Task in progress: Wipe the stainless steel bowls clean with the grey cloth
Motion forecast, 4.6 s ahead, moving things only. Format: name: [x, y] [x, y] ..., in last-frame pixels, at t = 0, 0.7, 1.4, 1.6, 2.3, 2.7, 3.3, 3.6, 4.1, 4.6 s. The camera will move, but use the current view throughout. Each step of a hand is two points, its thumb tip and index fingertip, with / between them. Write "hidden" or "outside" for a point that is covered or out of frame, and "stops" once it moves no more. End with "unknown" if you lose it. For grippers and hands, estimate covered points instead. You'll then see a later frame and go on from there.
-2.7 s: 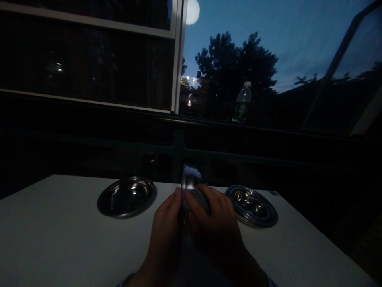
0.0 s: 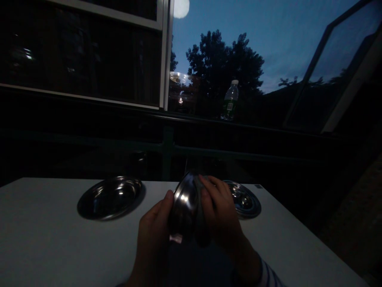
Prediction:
small stainless steel bowl: [186, 204] [193, 209] [192, 210] [189, 205] [187, 210] [184, 191] [192, 201] [187, 192] [187, 200] [184, 200]
grey cloth: [202, 209] [207, 211] [208, 215] [194, 198] [204, 211] [188, 202] [204, 207] [188, 202] [193, 195] [187, 200]
left hand: [174, 191]/[180, 213] [182, 201]/[184, 225] [185, 202]/[186, 223] [181, 197]/[182, 216] [180, 193]/[189, 196] [175, 194]/[177, 190] [183, 195]/[193, 202] [177, 191]/[185, 196] [179, 196]/[186, 203] [172, 197]/[178, 210]
right hand: [205, 192]/[198, 178] [207, 192]/[201, 179] [207, 191]/[200, 180] [190, 206]/[183, 192] [199, 194]/[193, 183] [182, 214]/[175, 202] [205, 189]/[199, 177] [182, 212]/[177, 197] [190, 204]/[184, 189] [186, 212]/[180, 196]

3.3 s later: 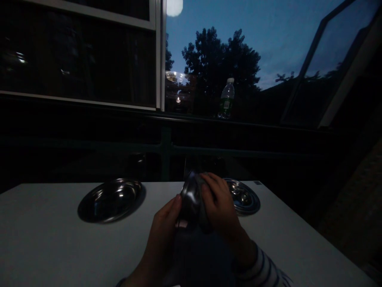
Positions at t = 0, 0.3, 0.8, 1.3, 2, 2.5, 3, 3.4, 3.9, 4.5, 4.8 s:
small stainless steel bowl: [191, 200] [185, 191] [186, 200] [183, 199] [183, 205] [185, 198] [194, 206] [184, 209] [186, 205] [198, 208] [187, 207]
grey cloth: [203, 206] [187, 202] [192, 194] [186, 199] [192, 196] [183, 205] [208, 208] [195, 190] [195, 189] [213, 205] [198, 190]
left hand: [182, 195]/[192, 201] [176, 191]/[184, 196] [178, 196]/[185, 203] [171, 197]/[177, 210] [172, 198]/[177, 211] [167, 192]/[170, 212] [188, 197]/[193, 211] [180, 200]/[186, 198] [182, 194]/[187, 190] [192, 204]/[197, 200] [183, 198]/[189, 193]
right hand: [204, 188]/[198, 176] [181, 212]/[176, 197] [189, 203]/[183, 189] [185, 211]/[179, 196] [193, 203]/[186, 189] [179, 221]/[172, 204] [206, 185]/[200, 175] [193, 198]/[185, 187] [193, 199]/[185, 186] [211, 183]/[204, 176] [194, 198]/[188, 185]

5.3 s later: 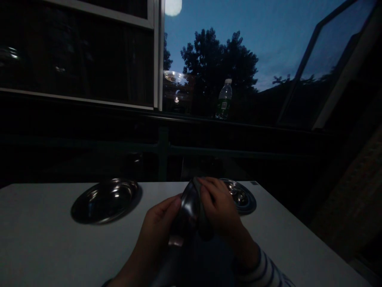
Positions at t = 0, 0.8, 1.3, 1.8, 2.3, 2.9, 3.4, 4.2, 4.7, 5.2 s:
small stainless steel bowl: [189, 209] [176, 205] [180, 205] [181, 195] [177, 197] [177, 198] [175, 199] [184, 202] [185, 205] [188, 208]
grey cloth: [202, 209] [184, 198] [194, 199] [178, 207] [176, 211] [174, 212] [174, 212] [203, 203] [199, 203] [205, 206]
left hand: [183, 199]/[189, 195] [171, 192]/[175, 190] [175, 193]/[179, 192] [166, 188]/[169, 190] [163, 188]/[166, 189] [164, 190]/[167, 191] [163, 190]/[166, 189] [173, 194]/[178, 197] [176, 197]/[181, 200] [180, 199]/[186, 202]
right hand: [202, 189]/[195, 180] [178, 212]/[174, 194] [191, 198]/[188, 181] [173, 224]/[166, 204] [166, 234]/[155, 220] [169, 229]/[157, 217] [170, 227]/[159, 216] [201, 187]/[195, 175] [197, 194]/[190, 181] [203, 189]/[196, 178]

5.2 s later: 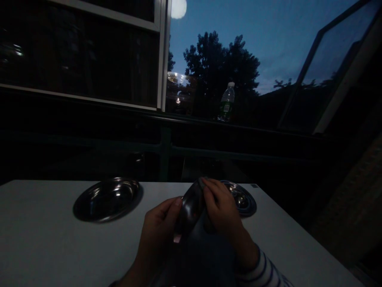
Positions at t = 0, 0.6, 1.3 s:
small stainless steel bowl: [190, 209] [176, 211] [189, 206]
grey cloth: [207, 207] [189, 193] [207, 202]
left hand: [183, 200]/[188, 203] [170, 192]/[180, 199] [183, 195]/[184, 203]
right hand: [205, 190]/[198, 179] [187, 209]/[179, 194] [205, 189]/[198, 178]

